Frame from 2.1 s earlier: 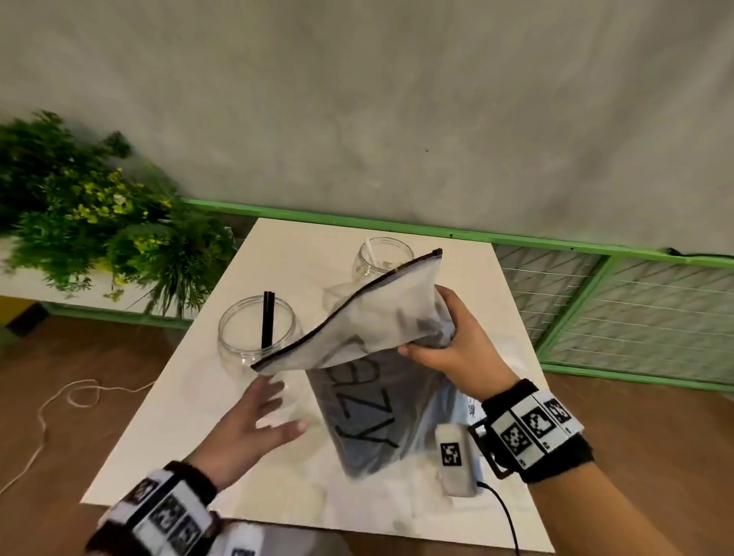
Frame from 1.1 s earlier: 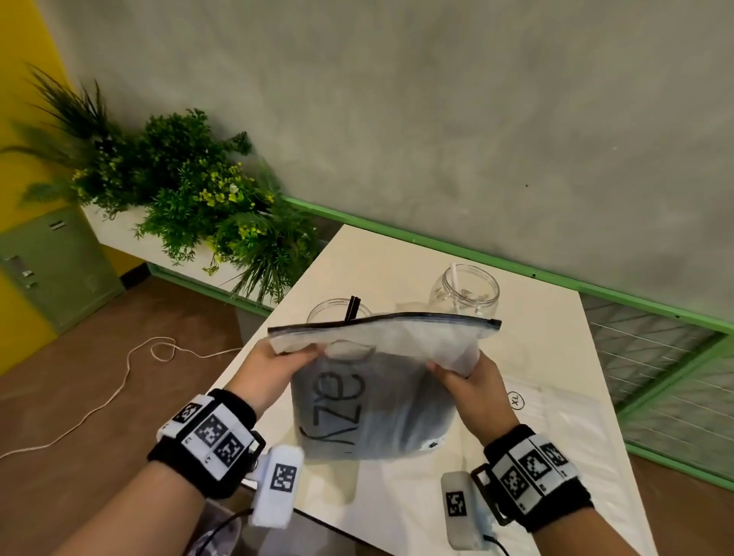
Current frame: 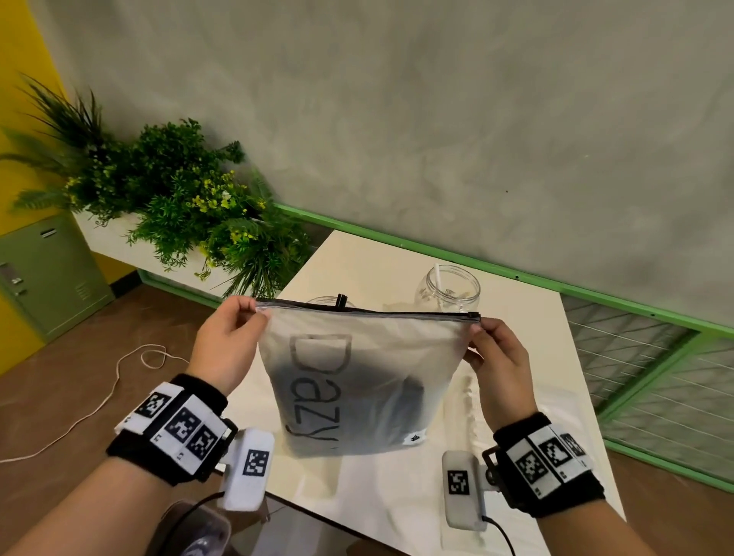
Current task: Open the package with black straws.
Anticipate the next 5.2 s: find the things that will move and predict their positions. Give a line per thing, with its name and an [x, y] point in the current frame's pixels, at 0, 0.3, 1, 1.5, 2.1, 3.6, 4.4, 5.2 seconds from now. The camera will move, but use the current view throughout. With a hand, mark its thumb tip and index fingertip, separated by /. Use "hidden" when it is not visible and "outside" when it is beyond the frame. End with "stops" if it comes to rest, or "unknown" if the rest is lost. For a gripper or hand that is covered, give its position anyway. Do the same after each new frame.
frosted zip bag of black straws: [360, 376] [398, 394] [405, 390] [364, 381] [381, 384] [357, 405] [356, 407] [352, 422]
left hand: [270, 309]/[262, 308] [443, 321]/[442, 287] [428, 317]/[430, 314] [257, 311]/[261, 307] [337, 325]/[335, 313] [320, 351]/[328, 311] [342, 382]/[323, 321] [336, 375]/[333, 372]
right hand: [473, 327]/[468, 331] [472, 335]/[475, 334] [473, 328]/[472, 327] [476, 318]/[475, 317] [469, 313]/[468, 314] [425, 411]/[384, 377] [406, 430]/[392, 425] [365, 443]/[373, 364]

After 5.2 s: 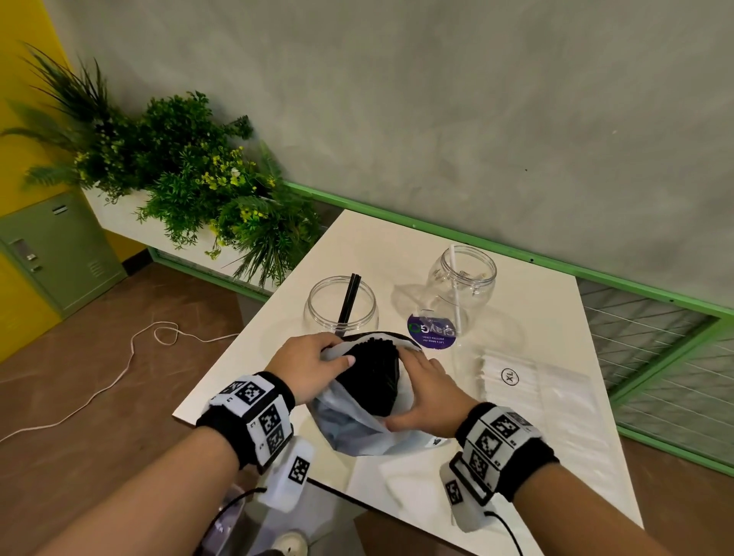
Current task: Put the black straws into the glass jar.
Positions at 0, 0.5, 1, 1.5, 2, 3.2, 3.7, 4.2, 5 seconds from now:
frosted zip bag of black straws: [367, 401] [333, 397] [295, 367] [297, 373] [288, 375] [277, 379] [282, 382] [280, 362] [288, 361]
left hand: [351, 355]/[348, 351] [322, 343]/[319, 343] [274, 311]/[270, 318] [252, 332]/[276, 324] [268, 353]/[278, 331] [269, 353]/[287, 323] [273, 348]/[293, 317] [252, 319]/[262, 305] [244, 342]/[256, 330]
right hand: [381, 422]/[388, 344] [340, 397]/[343, 356] [335, 357]/[338, 338] [340, 354]/[341, 345] [319, 373]/[330, 320] [281, 374]/[302, 308] [279, 384]/[310, 319] [303, 351]/[314, 325] [337, 329]/[346, 306]

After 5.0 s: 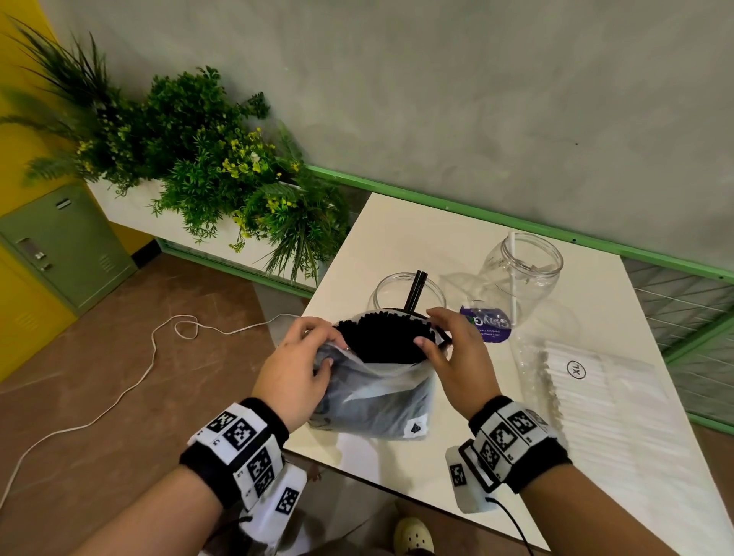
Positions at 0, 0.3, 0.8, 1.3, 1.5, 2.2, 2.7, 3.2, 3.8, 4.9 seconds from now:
frosted zip bag of black straws: [376, 378] [368, 380] [363, 384] [359, 384] [360, 385] [372, 384] [384, 384] [386, 386] [376, 376] [369, 376]
left hand: [327, 361]/[344, 348] [334, 373]/[339, 369] [328, 372]/[352, 347] [314, 379]/[350, 328] [326, 375]/[343, 324] [345, 373]/[351, 342] [364, 365]/[365, 350] [373, 370]/[358, 324] [345, 342]/[334, 317] [352, 350]/[351, 341]
right hand: [421, 338]/[428, 313] [385, 394]/[388, 363] [369, 381]/[362, 372] [368, 392]/[377, 359] [363, 396]/[367, 370] [407, 368]/[409, 320] [417, 366]/[409, 326] [412, 362]/[425, 318] [426, 355]/[436, 310] [371, 382]/[372, 360]

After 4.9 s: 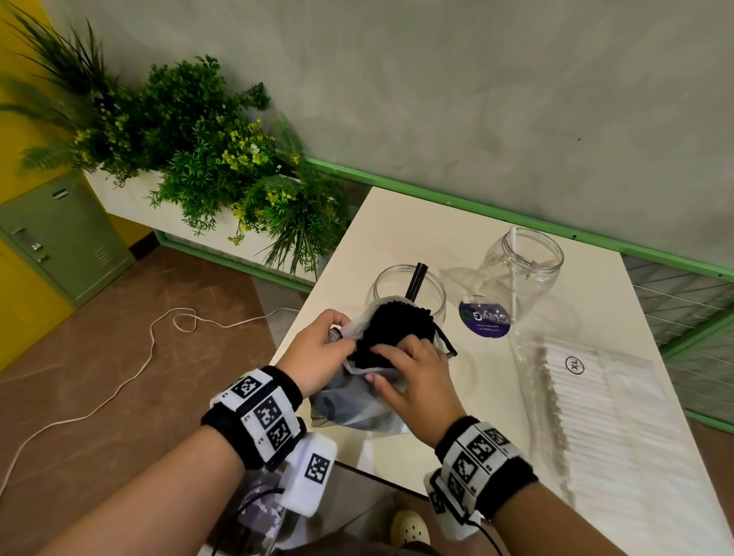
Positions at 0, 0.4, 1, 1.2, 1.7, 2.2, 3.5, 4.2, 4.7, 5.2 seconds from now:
left hand: [352, 343]/[352, 334] [359, 339]/[351, 323] [341, 364]/[350, 354] [357, 371]/[347, 354] [357, 382]/[350, 372] [358, 376]/[368, 331] [369, 355]/[348, 337] [352, 351]/[350, 336] [359, 351]/[357, 329] [360, 355]/[356, 324]
right hand: [371, 375]/[372, 353] [358, 376]/[352, 363] [366, 424]/[362, 367] [373, 400]/[379, 380] [376, 408]/[374, 394] [374, 384]/[383, 352] [426, 334]/[419, 311] [417, 337]/[419, 301] [415, 324]/[408, 299] [404, 320]/[406, 296]

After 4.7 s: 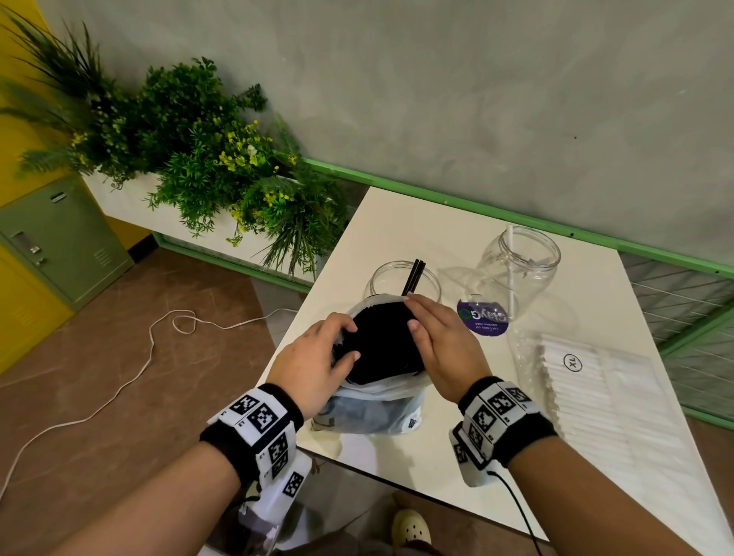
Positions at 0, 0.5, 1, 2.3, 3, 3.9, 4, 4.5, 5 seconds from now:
left hand: [356, 350]/[354, 328] [357, 354]/[354, 323] [366, 357]/[361, 333] [349, 369]/[351, 350] [342, 369]/[359, 331] [342, 368]/[361, 330] [340, 367]/[359, 329] [347, 364]/[362, 324] [344, 367]/[363, 322]
right hand: [412, 322]/[405, 298] [401, 318]/[403, 295] [370, 371]/[373, 360] [380, 398]/[365, 386] [360, 389]/[367, 356] [424, 337]/[426, 305] [432, 331]/[427, 302] [411, 332]/[407, 304] [363, 420]/[364, 362]

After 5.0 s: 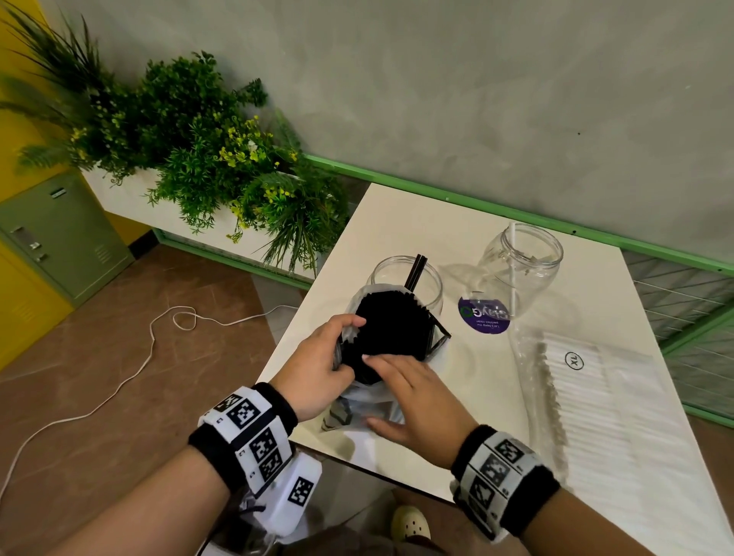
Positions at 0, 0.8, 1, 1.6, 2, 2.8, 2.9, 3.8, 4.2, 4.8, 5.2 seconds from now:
left hand: [345, 365]/[364, 320] [350, 368]/[365, 318] [351, 369]/[367, 319] [352, 370]/[368, 324] [352, 368]/[370, 323] [351, 364]/[363, 325] [359, 356]/[361, 323] [338, 368]/[349, 312] [353, 365]/[345, 354] [354, 359]/[358, 358] [347, 385]/[362, 368]
right hand: [364, 418]/[364, 360] [379, 421]/[374, 403] [393, 382]/[397, 376] [369, 386]/[377, 367] [388, 364]/[401, 321] [421, 332]/[422, 300] [417, 333]/[421, 298] [355, 406]/[364, 380] [376, 416]/[379, 396] [388, 416]/[377, 409] [372, 392]/[380, 358]

